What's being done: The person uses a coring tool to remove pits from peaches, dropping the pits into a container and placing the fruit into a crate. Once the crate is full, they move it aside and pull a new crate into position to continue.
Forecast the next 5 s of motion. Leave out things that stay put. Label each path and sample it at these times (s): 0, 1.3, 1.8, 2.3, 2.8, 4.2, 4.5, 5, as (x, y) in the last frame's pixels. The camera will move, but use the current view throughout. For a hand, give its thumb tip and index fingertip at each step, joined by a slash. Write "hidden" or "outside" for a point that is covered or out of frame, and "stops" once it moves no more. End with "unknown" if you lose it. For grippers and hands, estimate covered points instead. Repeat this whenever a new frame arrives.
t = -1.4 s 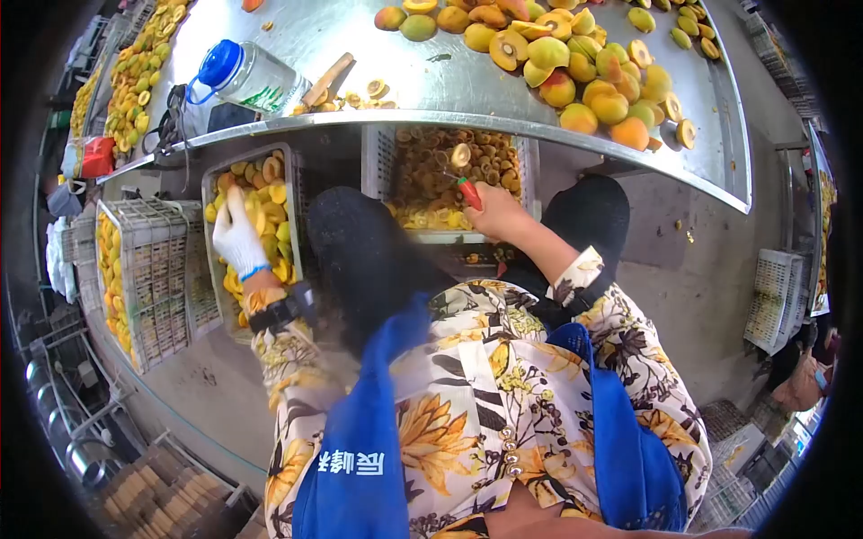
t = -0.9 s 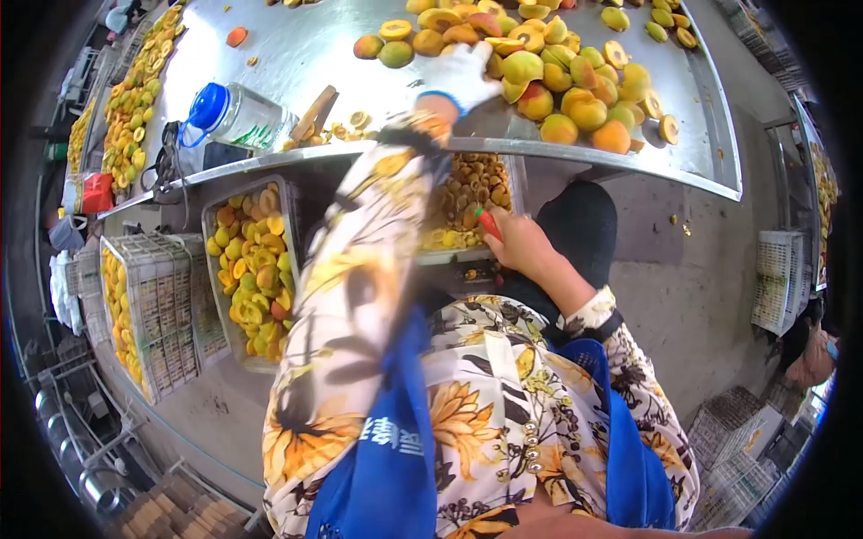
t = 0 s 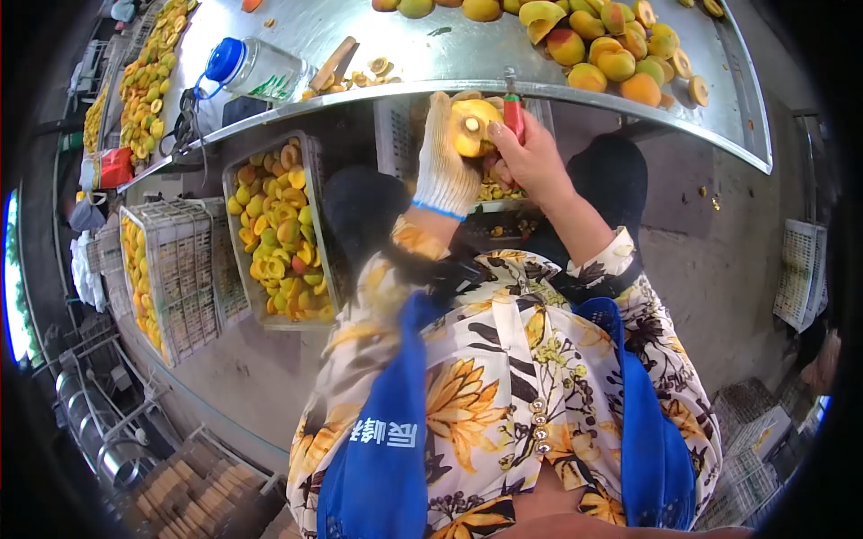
red-handled coring tool: (512, 112) (490, 169) (477, 169) (478, 164) (524, 159) (512, 153) (534, 151) (572, 161)
yellow peach half: (473, 127) (483, 134) (480, 136) (265, 228) hidden hidden hidden hidden
yellow-green peach half: (542, 18) (542, 18) (542, 18) (542, 18) (541, 12) (247, 303) hidden hidden
yellow peach half: hidden hidden hidden hidden hidden hidden (554, 30) (526, 25)
left hand: (438, 97)/(470, 95) (471, 101)/(476, 105) (456, 102)/(470, 110) (268, 226)/(262, 234) (556, 27)/outside (238, 298)/(249, 298) (240, 158)/(229, 154) (527, 39)/(540, 26)
right hand: (487, 128)/(492, 121) (483, 199)/(481, 192) (479, 200)/(469, 192) (472, 194)/(475, 187) (510, 173)/(516, 169) (497, 169)/(504, 154) (519, 165)/(528, 148) (555, 173)/(562, 157)

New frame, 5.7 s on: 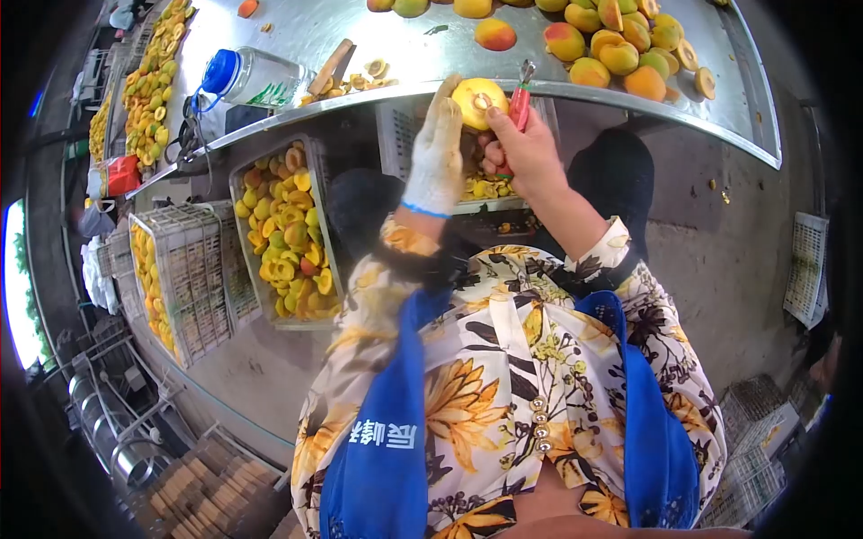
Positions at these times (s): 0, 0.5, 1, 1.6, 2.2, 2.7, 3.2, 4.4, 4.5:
red-handled coring tool: (520, 102) (480, 148) (480, 162) (476, 166) (477, 160) (459, 174) (491, 161) (493, 143) (497, 142)
yellow peach half: (479, 102) (454, 114) (466, 128) (460, 137) (469, 124) (452, 145) (267, 209) hidden hidden
red-blushed peach half: (495, 35) (495, 35) (495, 35) (495, 35) (495, 35) (495, 35) (495, 35) (460, 109) (467, 113)
left hand: (441, 101)/(454, 84) (418, 95)/(443, 91) (447, 90)/(469, 102) (449, 99)/(467, 111) (427, 95)/(460, 101) (437, 104)/(464, 121) (266, 196)/(258, 192) (414, 72)/(458, 74) (425, 77)/(465, 80)
right hand: (488, 110)/(492, 112) (471, 165)/(486, 149) (479, 177)/(485, 159) (476, 188)/(472, 175) (475, 179)/(476, 165) (459, 207)/(450, 196) (485, 183)/(485, 175) (485, 159)/(497, 139) (489, 158)/(501, 141)

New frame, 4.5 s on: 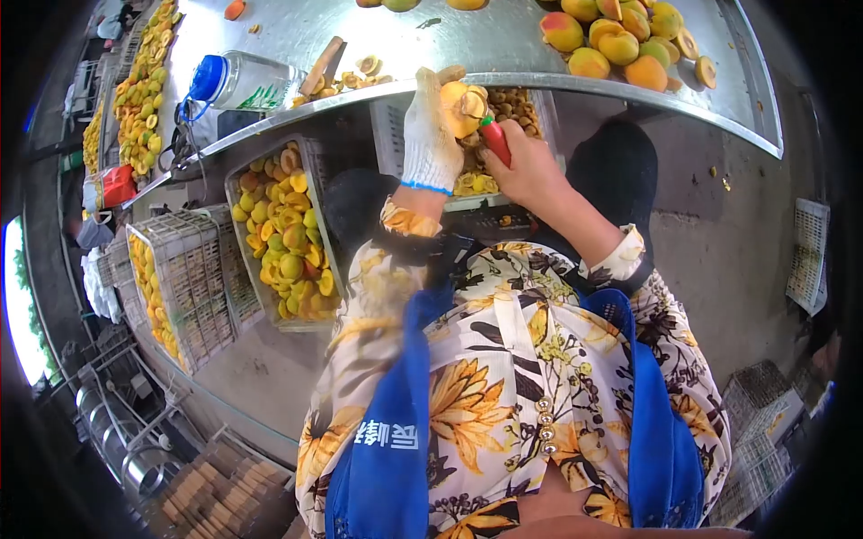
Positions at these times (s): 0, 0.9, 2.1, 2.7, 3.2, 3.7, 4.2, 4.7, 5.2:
red-handled coring tool: (494, 137) (488, 168) (512, 163) (513, 131) (490, 158) (489, 173) (490, 149) (493, 164) (505, 163)
red-blushed peach half: (461, 108) (466, 142) hidden hidden hidden hidden hidden hidden hidden
orange-yellow peach half: hidden hidden outside (456, 73) (476, 129) (471, 152) (433, 129) (275, 244) hidden
left hand: (417, 72)/(459, 74) (458, 87)/(480, 123) (461, 2)/outside (427, 57)/(450, 49) (448, 91)/(470, 99) (464, 109)/(481, 124) (387, 99)/(423, 106) (252, 235)/(265, 232) (320, 51)/(299, 42)
right hand: (487, 155)/(498, 136) (487, 189)/(484, 179) (513, 181)/(520, 164) (505, 149)/(519, 128) (489, 171)/(498, 159) (491, 199)/(484, 191) (491, 171)/(473, 172) (478, 189)/(492, 181) (498, 182)/(506, 165)

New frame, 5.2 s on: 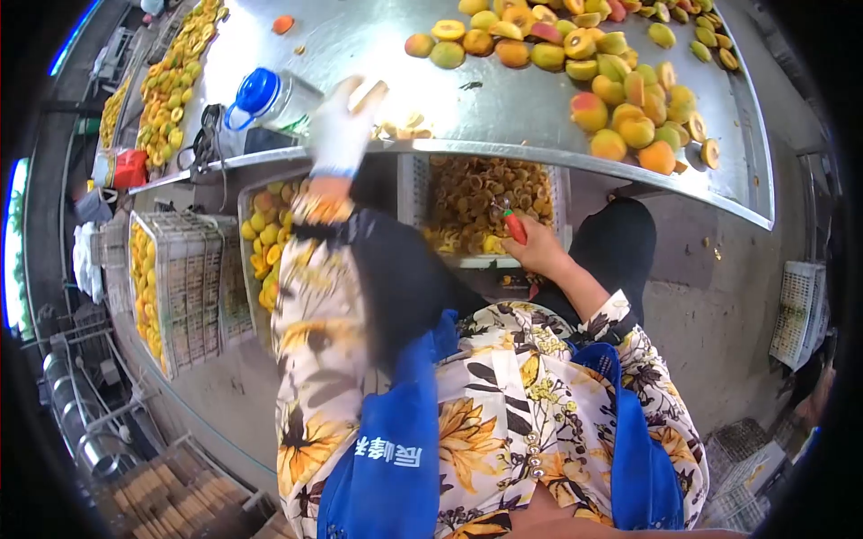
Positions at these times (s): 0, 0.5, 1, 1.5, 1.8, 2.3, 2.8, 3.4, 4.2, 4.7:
red-handled coring tool: (514, 225) (533, 212) (521, 183) (504, 210) (502, 218) (499, 227) (488, 224) (485, 211) (479, 227) (471, 234)
green-skinned peach half: (446, 55) (432, 77) (491, 185) (476, 184) (484, 185) (479, 196) (478, 191) (471, 182) (473, 197) (463, 199)
left hand: (374, 98)/(356, 84) (453, 76)/(443, 65) (462, 158)/(484, 156) (437, 155)/(474, 160) (448, 156)/(481, 159) (475, 149)/(498, 178) (471, 154)/(488, 172) (438, 149)/(473, 159) (461, 153)/(485, 180) (432, 156)/(472, 183)
right hand: (506, 241)/(514, 228) (521, 224)/(532, 201) (498, 195)/(510, 181) (492, 223)/(509, 209) (497, 232)/(509, 221) (497, 239)/(498, 234) (483, 235)/(481, 222) (476, 242)/(472, 236) (476, 257)/(467, 249) (471, 263)/(461, 254)

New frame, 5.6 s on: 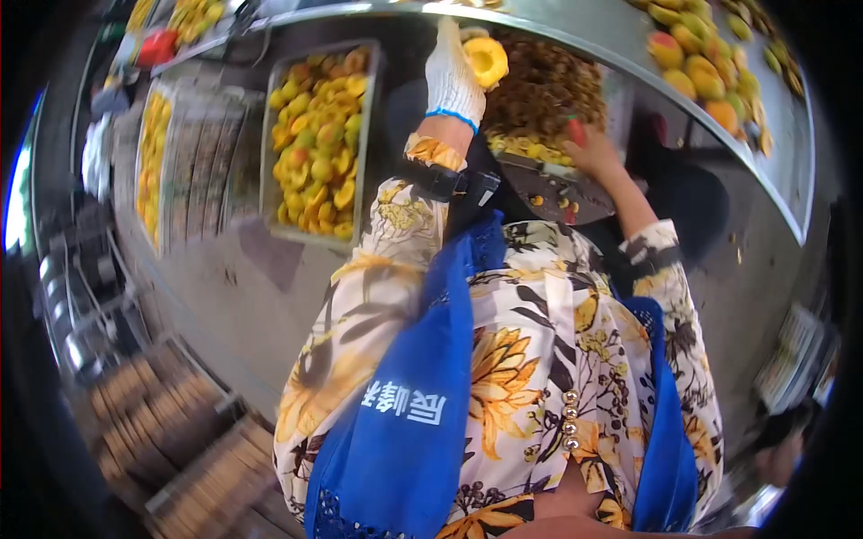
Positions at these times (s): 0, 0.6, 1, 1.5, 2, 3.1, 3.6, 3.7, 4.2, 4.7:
red-handled coring tool: (576, 132) (557, 151) (518, 144) (530, 146) (531, 148) (532, 143) (523, 143) (520, 143) (526, 143) (533, 143)
left hand: (454, 23)/(483, 36) (310, 155)/(292, 145) (271, 195)/(264, 189) (283, 206)/(275, 192) (327, 234)/(328, 222) (284, 164)/(274, 160) (282, 194)/(273, 185) (313, 188)/(306, 172) (303, 220)/(282, 209) (306, 180)/(295, 171)
right hand: (566, 140)/(580, 132) (543, 163)/(557, 151) (511, 160)/(520, 143) (523, 161)/(531, 143) (521, 163)/(528, 144) (520, 157)/(526, 134) (512, 159)/(516, 134) (508, 160)/(513, 135) (513, 159)/(518, 134) (520, 155)/(525, 131)

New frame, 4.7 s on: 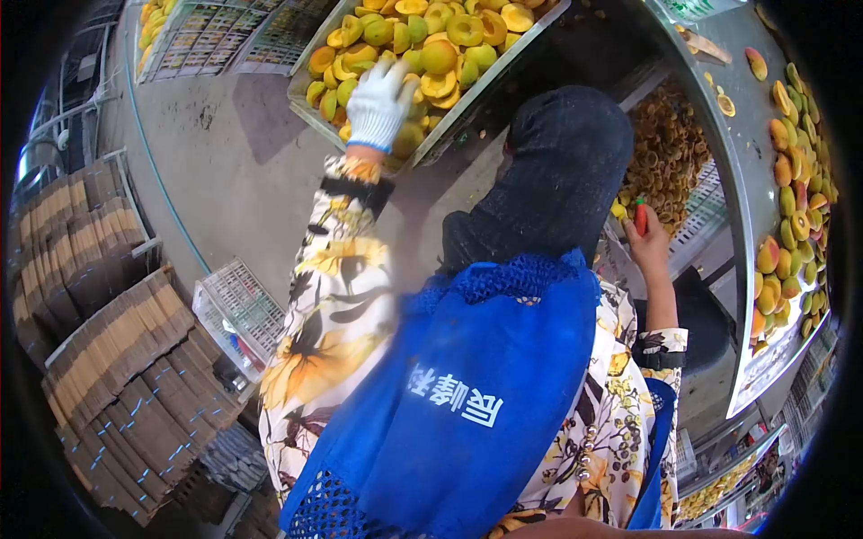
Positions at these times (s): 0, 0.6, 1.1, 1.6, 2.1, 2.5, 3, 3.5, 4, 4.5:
red-handled coring tool: (641, 218) (643, 214) (635, 212) (626, 209) (626, 209) (622, 209) (634, 209) (627, 208) (622, 201) (626, 200)
left hand: (421, 87)/(414, 69) (321, 73)/(298, 66) (407, 23)/(390, 17) (397, 29)/(388, 21) (399, 34)/(388, 21) (300, 87)/(284, 84) (321, 32)/(307, 27) (341, 26)/(330, 26) (451, 32)/(449, 15) (515, 6)/outside
right hand: (626, 219)/(639, 203) (626, 217)/(640, 199) (621, 215)/(634, 196) (614, 217)/(626, 196) (613, 215)/(625, 195) (612, 214)/(621, 194) (621, 213)/(632, 193) (619, 214)/(629, 191) stops

